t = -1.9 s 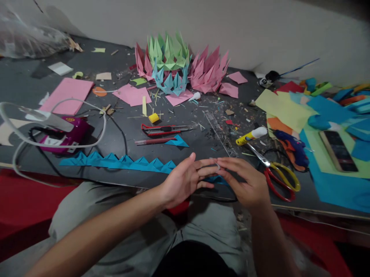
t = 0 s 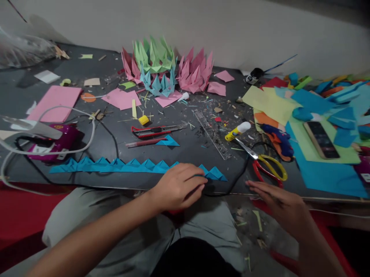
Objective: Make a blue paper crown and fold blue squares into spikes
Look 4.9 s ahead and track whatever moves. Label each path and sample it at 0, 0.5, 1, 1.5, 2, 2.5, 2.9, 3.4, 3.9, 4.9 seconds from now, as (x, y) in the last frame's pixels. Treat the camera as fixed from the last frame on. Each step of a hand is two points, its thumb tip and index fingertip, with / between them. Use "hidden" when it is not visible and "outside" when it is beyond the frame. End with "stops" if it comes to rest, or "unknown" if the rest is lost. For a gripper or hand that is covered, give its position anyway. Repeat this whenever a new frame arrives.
long blue spiked paper strip: (135, 166) (135, 166) (135, 166) (135, 166) (135, 166) (142, 166) (138, 160) (144, 158) stops
yellow glue stick: (238, 131) (238, 131) (238, 131) (238, 131) (238, 131) (262, 137) (252, 148) (239, 150) (227, 155) (225, 154)
left hand: (200, 188)/(208, 184) (216, 192)/(222, 178) (215, 193)/(220, 178) (214, 193)/(219, 178) (213, 183)/(217, 175) (211, 177)/(214, 173) (203, 161)/(204, 158) (206, 167)/(203, 151) (217, 180)/(217, 165) (216, 179)/(216, 165)
right hand: (256, 191)/(247, 186) (258, 197)/(252, 195) (226, 187)/(221, 179) (233, 186)/(228, 185) (234, 139)/(223, 129) (252, 142)/(260, 129) (249, 150)/(246, 143) (236, 150)/(233, 147) (222, 157)/(226, 160) (220, 160)/(226, 162)

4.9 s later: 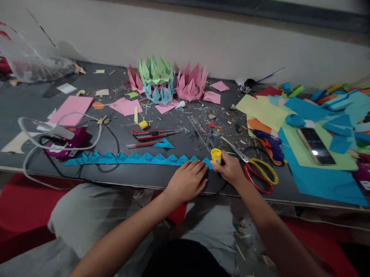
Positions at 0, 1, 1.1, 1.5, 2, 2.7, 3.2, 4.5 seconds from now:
long blue spiked paper strip: (143, 159) (131, 165) (131, 164) (130, 164) (131, 164) (133, 168) (123, 169) (123, 169)
yellow glue stick: (216, 156) (222, 158) (220, 158) (215, 156) (220, 146) (226, 134) stops
small folded blue paper spike: (165, 144) (165, 144) (165, 144) (165, 144) (165, 144) (165, 144) (166, 144) (217, 172)
left hand: (207, 180)/(208, 167) (201, 164)/(201, 162) (201, 163)/(201, 161) (201, 163)/(201, 162) (200, 162)/(201, 163) (195, 171)/(193, 172) (161, 146)/(163, 144) (212, 174)/(215, 173)
right hand: (211, 161)/(217, 164) (213, 162)/(215, 159) (210, 163)/(211, 159) (207, 161)/(209, 157) unknown

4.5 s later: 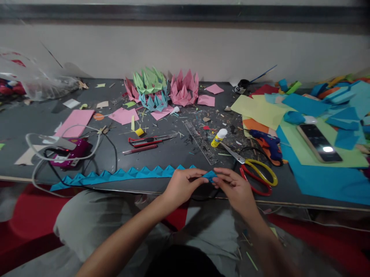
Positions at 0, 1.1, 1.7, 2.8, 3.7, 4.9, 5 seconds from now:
small folded blue paper spike: (210, 176) (212, 172) (205, 171) (204, 170) stops
left hand: (205, 178)/(209, 177) (199, 176)/(199, 170) (196, 177)/(197, 172) (196, 177)/(198, 172) (196, 178)/(197, 175) (204, 194)/(197, 173) (206, 201)/(197, 173)
right hand: (214, 178)/(214, 172) (218, 173)/(216, 171) (209, 172)/(209, 169) (205, 168)/(211, 170) (203, 170)/(201, 173) (203, 170)/(202, 171) (204, 174)/(200, 171)

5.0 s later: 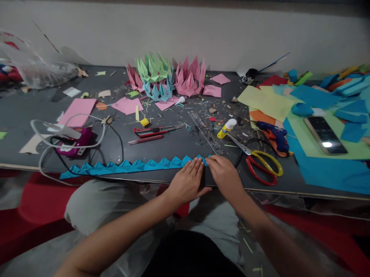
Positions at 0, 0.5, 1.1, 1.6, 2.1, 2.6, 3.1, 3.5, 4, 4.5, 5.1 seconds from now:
long blue spiked paper strip: (142, 165) (145, 167) (147, 166) (144, 167) (145, 166) (157, 175) (172, 167) (182, 182) (177, 180) (176, 187) (180, 196)
small folded blue paper spike: (208, 162) (213, 162) (213, 161) (210, 163) (211, 163) (239, 173) (237, 160) (238, 142) (201, 144) (193, 146) (191, 148)
left hand: (211, 189)/(203, 164) (203, 180)/(204, 165) (206, 191)/(204, 168) (97, 184)/(94, 184) (108, 182)/(106, 181) (112, 169)/(128, 162) (112, 146)/(129, 147) (151, 148)/(157, 149) (148, 152)/(157, 140) (159, 146)/(162, 141) (172, 147)/(178, 145)
right hand: (210, 164)/(205, 162) (208, 176)/(204, 164) (206, 177)/(204, 167) (204, 163)/(203, 154) (206, 167)/(206, 165) (230, 178)/(232, 175) (241, 164)/(233, 168) (237, 155)/(233, 153) (213, 148)/(200, 135) (197, 146)/(193, 146) (199, 144)/(189, 148)

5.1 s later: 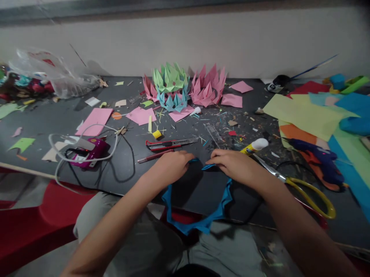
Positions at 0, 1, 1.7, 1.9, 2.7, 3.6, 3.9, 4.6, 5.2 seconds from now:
long blue spiked paper strip: (194, 228) (209, 210) (215, 215) (215, 204) (226, 189) (210, 162) (203, 159) (206, 166) (194, 169)
left hand: (186, 164)/(192, 161) (181, 156)/(181, 159) (178, 161)/(178, 163) (175, 161)/(175, 163) (178, 166)/(178, 171) (183, 163)/(179, 165) (192, 169)/(188, 173) (197, 170)/(189, 164) (190, 170)/(197, 158)
right hand: (218, 163)/(205, 165) (226, 208)/(230, 197) (243, 183)/(241, 171) (236, 186)/(238, 174) (227, 173)/(223, 164) (218, 163)/(214, 150) (213, 170)/(207, 169) (217, 165)/(208, 161) (201, 175)/(192, 171)

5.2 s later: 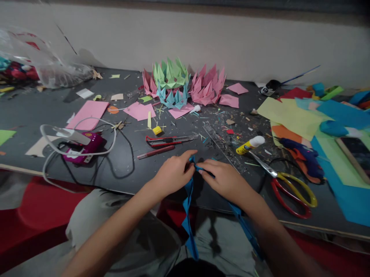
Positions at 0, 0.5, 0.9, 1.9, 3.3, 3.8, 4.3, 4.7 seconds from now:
long blue spiked paper strip: (195, 165) (190, 153) (194, 160) (191, 163) (180, 183) (181, 184) (175, 187) (172, 190)
left hand: (191, 165)/(198, 154) (182, 151)/(181, 153) (190, 167)/(185, 162) (191, 161)/(191, 160) (186, 158)/(186, 158) (187, 160)/(189, 161) (188, 159)/(189, 160) (187, 162)/(187, 163)
right hand: (202, 170)/(193, 166) (220, 171)/(217, 163) (218, 163)/(213, 161) (199, 178)/(193, 175) (198, 180)/(188, 175) (199, 181)/(189, 177) (203, 183)/(191, 178) (202, 185)/(190, 180)

